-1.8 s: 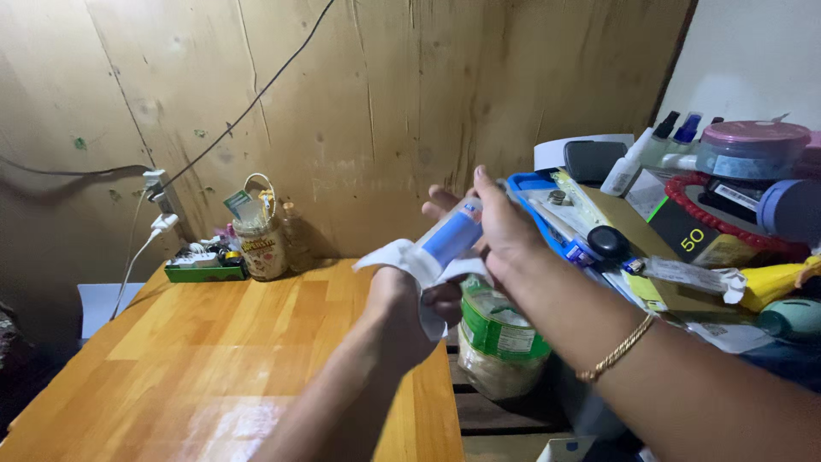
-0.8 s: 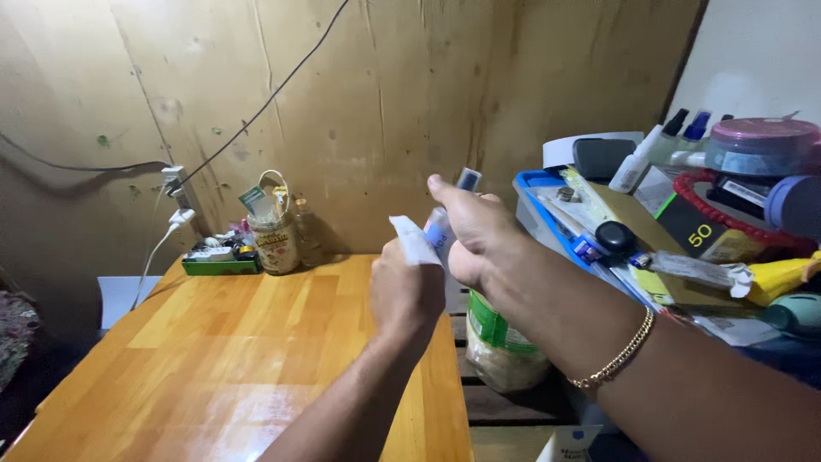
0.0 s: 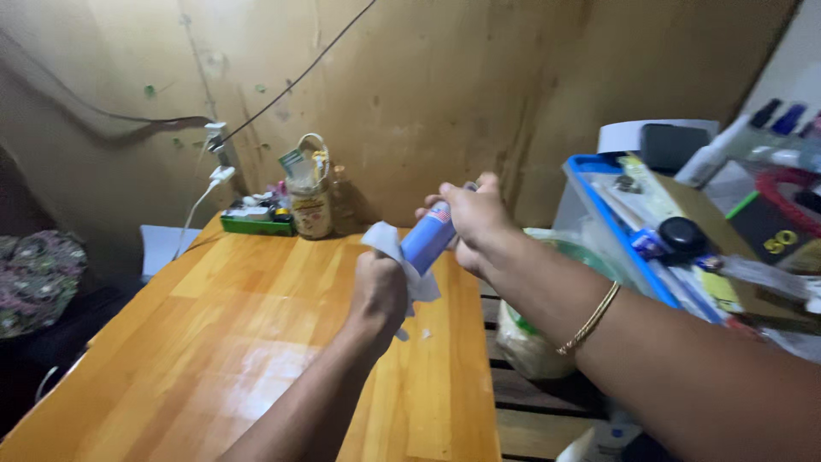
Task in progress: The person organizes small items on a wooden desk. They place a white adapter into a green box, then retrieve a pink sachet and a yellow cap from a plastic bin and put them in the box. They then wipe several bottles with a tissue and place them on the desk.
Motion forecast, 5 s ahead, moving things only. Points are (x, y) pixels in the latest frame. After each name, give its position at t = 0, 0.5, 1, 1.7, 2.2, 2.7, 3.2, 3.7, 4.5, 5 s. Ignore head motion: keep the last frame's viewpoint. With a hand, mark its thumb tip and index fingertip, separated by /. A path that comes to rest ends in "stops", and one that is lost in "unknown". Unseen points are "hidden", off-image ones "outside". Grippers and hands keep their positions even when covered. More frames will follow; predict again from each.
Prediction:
white tissue: (400, 259) (334, 276) (341, 256) (393, 281) (391, 279) (388, 267) (411, 268) (461, 259) (468, 274) (469, 272)
small spray bottle with blue label: (431, 235) (362, 223) (384, 233) (434, 257) (431, 260) (426, 248) (453, 247) (502, 264) (513, 268) (514, 265)
left hand: (395, 245)/(419, 269) (337, 230)/(352, 270) (368, 241)/(359, 264) (419, 277)/(409, 293) (428, 272)/(421, 284) (427, 264)/(418, 274) (437, 271)/(426, 286) (481, 281)/(456, 287) (498, 283)/(473, 296) (498, 274)/(475, 288)
right hand: (443, 187)/(460, 178) (401, 182)/(385, 183) (438, 219)/(443, 234) (474, 218)/(509, 250) (469, 216)/(499, 251) (469, 211)/(508, 238) (494, 205)/(525, 248) (540, 227)/(543, 268) (539, 232)/(552, 276) (527, 236)/(551, 273)

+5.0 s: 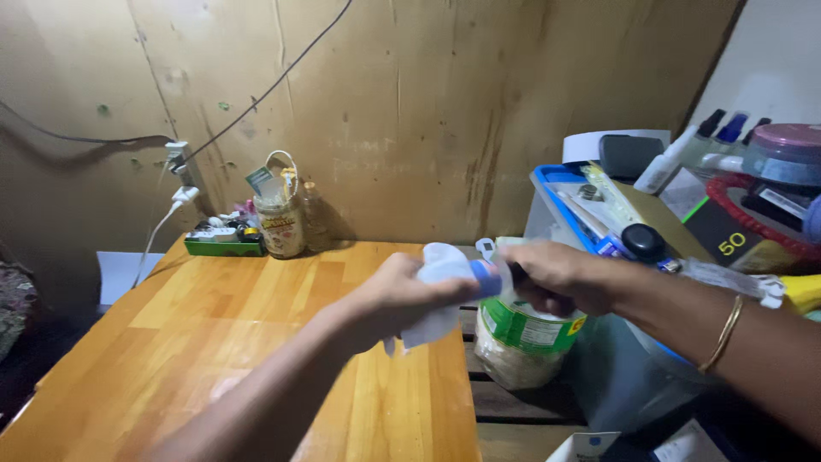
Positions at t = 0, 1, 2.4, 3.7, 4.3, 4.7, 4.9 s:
white tissue: (437, 289) (431, 278) (396, 277) (302, 286) (320, 296) stops
small spray bottle with blue label: (481, 278) (470, 264) (414, 239) (334, 231) stops
left hand: (465, 290)/(445, 304) (454, 280)/(438, 296) (409, 249)/(416, 282) (272, 258)/(301, 271) (293, 268)/(322, 278) (296, 276)/(327, 288) (299, 276)/(331, 289)
right hand: (493, 249)/(517, 284) (494, 237)/(510, 270) (447, 204)/(446, 242) (343, 235)/(349, 225) stops

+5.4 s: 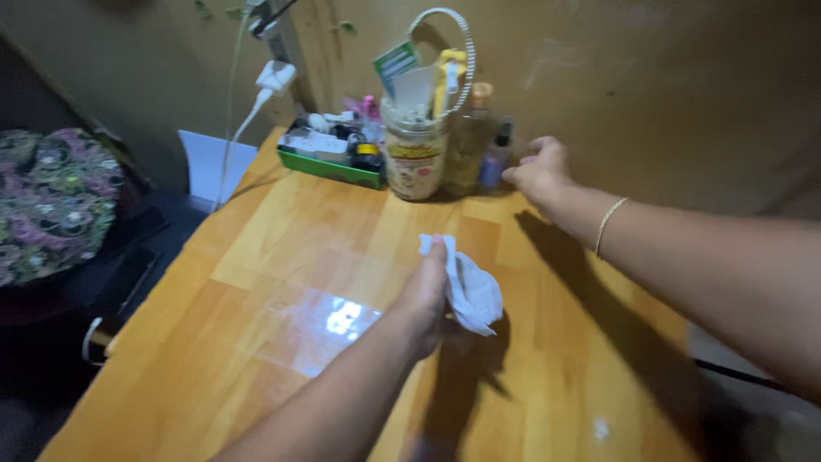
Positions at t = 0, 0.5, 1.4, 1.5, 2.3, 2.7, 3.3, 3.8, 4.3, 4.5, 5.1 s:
white tissue: (471, 289) (535, 263) (815, 329) outside outside outside outside outside outside outside hidden
left hand: (436, 241)/(477, 267) (501, 199)/(554, 243) (801, 220)/outside outside outside outside outside unknown
right hand: (505, 175)/(529, 145) (633, 192)/(659, 155) outside outside outside outside unknown

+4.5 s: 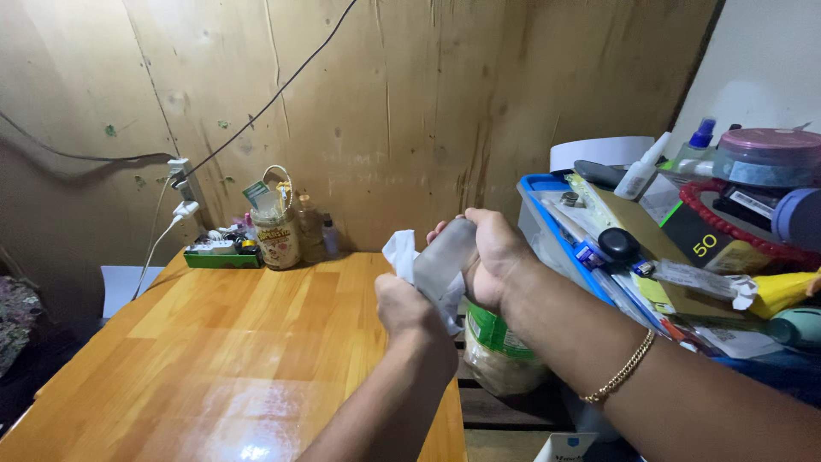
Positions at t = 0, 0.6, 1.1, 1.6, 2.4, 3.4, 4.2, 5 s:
white tissue: (417, 272) (449, 246) (363, 226) (362, 207) (368, 213) (448, 245) (441, 266) (460, 322)
frosted spray bottle with black cap: (445, 254) (433, 217) (393, 216) (394, 239) (402, 269) (442, 234) (487, 269) (468, 267)
left hand: (399, 273)/(431, 250) (427, 220)/(434, 236) (365, 190)/(400, 196) (360, 168)/(389, 187) (338, 185)/(362, 208) (414, 215)/(441, 240) (444, 254)/(465, 272) (438, 284)/(467, 282)
right hand: (470, 211)/(447, 226) (422, 175)/(418, 193) (400, 256)/(409, 215) (404, 246)/(390, 270) (400, 297)/(416, 295) (428, 278)/(446, 267) (512, 212)/(503, 217) (512, 199)/(505, 214)

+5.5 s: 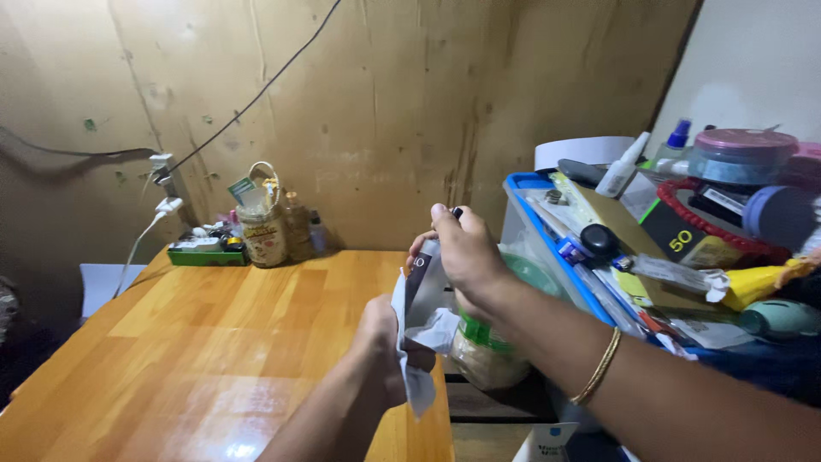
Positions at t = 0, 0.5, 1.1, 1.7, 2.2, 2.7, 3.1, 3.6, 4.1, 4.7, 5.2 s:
white tissue: (418, 344) (343, 326) (290, 304) (242, 289) (247, 300) (249, 309) (248, 315) (263, 295) (298, 278) (385, 257) (440, 251)
frosted spray bottle with black cap: (427, 276) (349, 275) (297, 242) (291, 238) (330, 238) (333, 240) (335, 243) (326, 234) stops
left hand: (416, 289)/(434, 299) (347, 282)/(359, 297) (276, 271)/(302, 279) (234, 270)/(249, 283) (238, 287)/(256, 295) (242, 295)/(263, 298) (240, 299)/(262, 301) (254, 278)/(275, 285) (285, 251)/(310, 260) (369, 224)/(392, 241) (424, 218)/(447, 233)
right hand: (439, 205)/(431, 226) (378, 246)/(366, 210) (306, 227)/(308, 207) (303, 232)/(302, 217) (335, 237)/(343, 226) (338, 240)/(345, 230) (344, 240)/(350, 231) (348, 243)/(354, 234) (356, 227)/(362, 220) (478, 192)/(477, 189) (665, 140)/(657, 118)

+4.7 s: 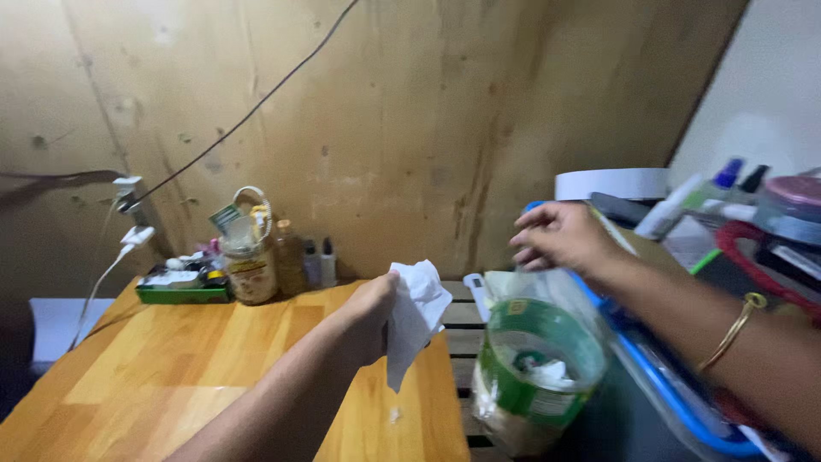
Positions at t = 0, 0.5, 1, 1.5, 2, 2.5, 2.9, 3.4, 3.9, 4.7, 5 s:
white tissue: (414, 312) (481, 305) (488, 295) (508, 289) (489, 273) (558, 282) (512, 344) (525, 250) (521, 162) (476, 262) (531, 181)
clear spray bottle with purple cap: (709, 195) (709, 195) (714, 194) (643, 133) (527, 266) (578, 277) (559, 266) (563, 245) (586, 194) (566, 212) (625, 190)
left hand: (395, 273)/(421, 291) (463, 266)/(486, 280) (469, 259)/(482, 279) (490, 244)/(514, 260) (461, 253)/(479, 255) (560, 318)/(553, 271) (518, 276)/(549, 282) (541, 276)/(525, 252) (546, 205)/(504, 210) (510, 160)/(484, 213) (583, 173)/(519, 150)
right hand: (523, 234)/(519, 228) (711, 167)/(698, 142) (714, 187)/(704, 178) (675, 118)/(666, 106) (541, 229)/(543, 249) (538, 225)/(536, 256) (555, 196)/(545, 219) (538, 185)/(528, 216) (554, 124)/(517, 152) (558, 134)/(500, 153) (579, 82)/(516, 108)

